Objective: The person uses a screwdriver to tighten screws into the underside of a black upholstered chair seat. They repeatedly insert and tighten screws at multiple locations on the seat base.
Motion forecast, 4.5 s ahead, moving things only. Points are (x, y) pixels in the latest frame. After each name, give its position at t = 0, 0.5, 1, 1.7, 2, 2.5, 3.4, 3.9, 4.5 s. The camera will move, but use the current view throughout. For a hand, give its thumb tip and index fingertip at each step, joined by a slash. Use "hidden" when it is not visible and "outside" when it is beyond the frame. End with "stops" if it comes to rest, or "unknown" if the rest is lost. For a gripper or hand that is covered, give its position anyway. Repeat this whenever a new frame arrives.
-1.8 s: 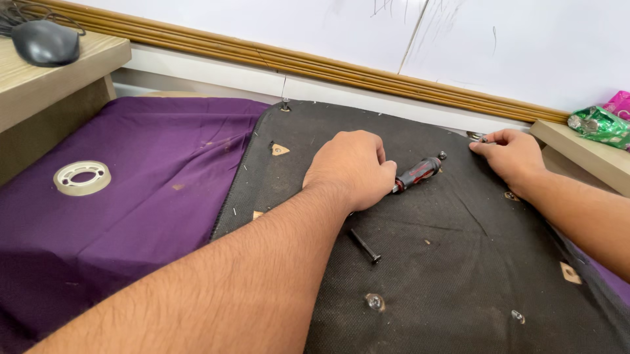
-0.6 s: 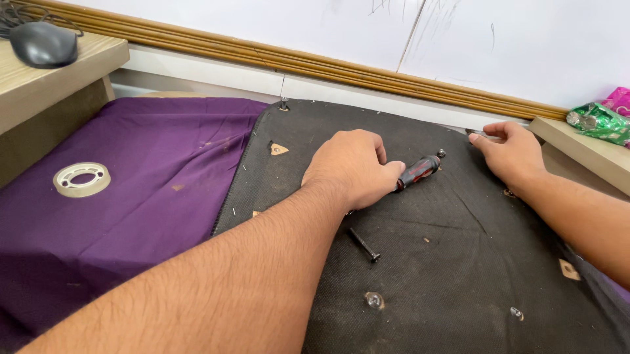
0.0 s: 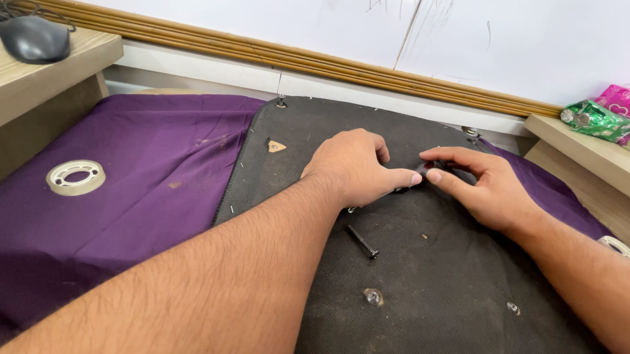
red and black screwdriver: (406, 187) (431, 154) (521, 145) (475, 146) (474, 149) (478, 149) (542, 86) (542, 95) (529, 105)
left hand: (415, 185)/(381, 165) (401, 166)/(377, 153) (393, 163)/(374, 147) (395, 165)/(376, 151) (393, 165)/(375, 150) (390, 165)/(373, 151) (389, 167)/(372, 154) (387, 167)/(372, 157) (386, 169)/(371, 160)
right hand: (436, 177)/(429, 160) (454, 153)/(454, 153) (519, 140)/(514, 145) (476, 151)/(475, 145) (480, 152)/(471, 150) (482, 154)/(477, 149) (532, 112)/(546, 103) (516, 119)/(530, 110) (520, 123)/(534, 121)

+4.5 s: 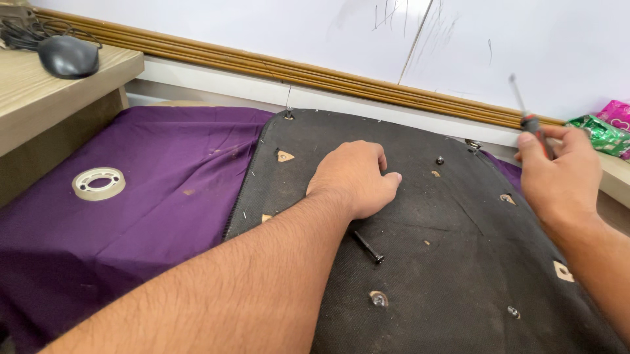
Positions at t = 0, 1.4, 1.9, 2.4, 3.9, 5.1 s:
red and black screwdriver: (530, 122) (599, 82) (573, 92) (557, 108) (479, 161) (432, 148)
left hand: (392, 180)/(377, 171) (391, 181)/(378, 174) (393, 179)/(379, 174) (392, 179)/(378, 174) (393, 181)/(379, 175) (401, 173)/(379, 132)
right hand: (523, 138)/(537, 136) (554, 123)/(577, 100) (548, 124)/(570, 108) (526, 135)/(529, 130) (505, 155)/(488, 152) (449, 156)/(425, 154)

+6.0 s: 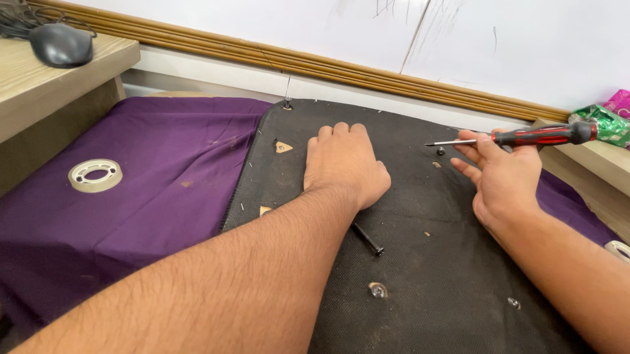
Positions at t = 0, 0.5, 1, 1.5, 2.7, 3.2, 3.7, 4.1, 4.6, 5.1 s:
red and black screwdriver: (517, 139) (521, 142) (522, 139) (488, 135) (464, 141) (460, 140) (460, 140) (467, 142) (460, 144) (439, 134)
short black screw: (440, 151) (440, 151) (439, 164) (406, 156) hidden hidden hidden hidden hidden hidden
left hand: (376, 165)/(356, 148) (376, 165)/(357, 151) (378, 166)/(357, 153) (398, 173)/(379, 153) (347, 154)/(343, 149) (352, 157)/(348, 146) (354, 139)/(355, 135) (353, 141)/(350, 134) (334, 144)/(339, 134) (280, 138)/(283, 128)
right hand: (485, 137)/(494, 134) (498, 138)/(501, 138) (501, 135)/(500, 139) (468, 130)/(462, 134) (446, 138)/(443, 140) (440, 139)/(438, 142) (441, 138)/(438, 143) (455, 135)/(449, 138) (465, 131)/(448, 142) (440, 123)/(421, 140)

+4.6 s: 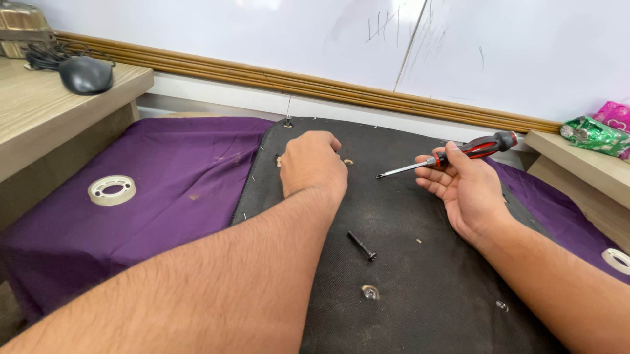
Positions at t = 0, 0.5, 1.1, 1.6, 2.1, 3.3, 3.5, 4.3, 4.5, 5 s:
red and black screwdriver: (451, 156) (430, 147) (345, 98) (336, 95) (330, 93) (331, 92) (331, 92) (328, 90) (327, 93) (330, 96)
left hand: (331, 158)/(336, 149) (280, 154)/(283, 144) (274, 163)/(274, 150) (277, 163)/(270, 149) (277, 163)/(272, 151) (280, 164)/(275, 146) (276, 163)/(276, 144) (287, 155)/(285, 153) (285, 155)/(285, 150) (282, 156)/(281, 154)
right hand: (455, 144)/(439, 154) (430, 137)/(413, 153) (332, 100)/(322, 107) (320, 100)/(312, 107) (317, 96)/(313, 103) (314, 93)/(313, 105) (312, 94)/(310, 107) (336, 79)/(364, 14) (326, 83)/(348, 26) (341, 68)/(351, 54)

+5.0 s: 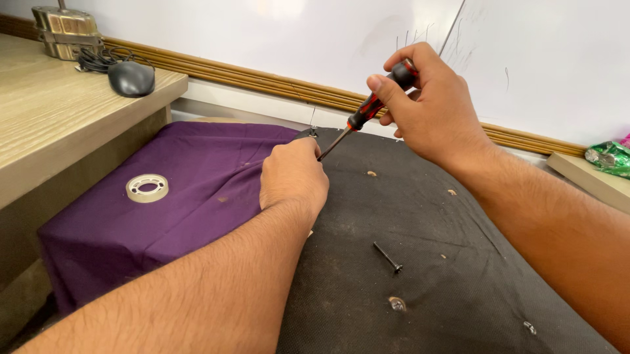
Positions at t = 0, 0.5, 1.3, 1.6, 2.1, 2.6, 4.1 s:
red and black screwdriver: (367, 109) (372, 116) (380, 125) (377, 122) (377, 122) (370, 118) (412, 177)
right hand: (381, 84)/(390, 72) (382, 91)/(392, 64) (398, 92)/(401, 102) (390, 97)/(394, 96) (395, 90)/(400, 97) (386, 90)/(396, 95) (449, 185)/(438, 175)

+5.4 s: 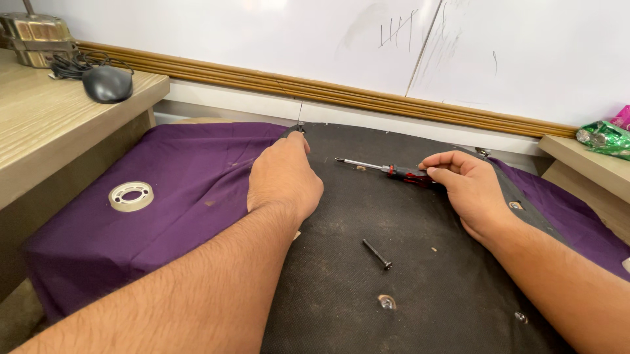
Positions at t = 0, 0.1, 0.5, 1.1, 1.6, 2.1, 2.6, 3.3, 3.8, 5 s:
red and black screwdriver: (399, 172) (399, 172) (396, 171) (449, 163) (458, 164) (458, 166) (475, 159) (460, 185) stops
left hand: (300, 172)/(301, 150) (300, 171)/(301, 148) (304, 157)/(305, 142) (377, 161)/(380, 138) (413, 175)/(411, 164) (417, 176)/(412, 167) (424, 174)/(417, 175) (432, 169)/(421, 172) (433, 171)/(424, 172) (421, 203)/(428, 196)
right hand: (431, 171)/(424, 165) (430, 170)/(424, 164) (415, 185)/(416, 166) (466, 168)/(473, 159) (473, 178)/(475, 171) (473, 183)/(474, 172) (511, 155)/(510, 157) (443, 185)/(443, 164) (443, 176)/(442, 162) (452, 165)/(452, 158)

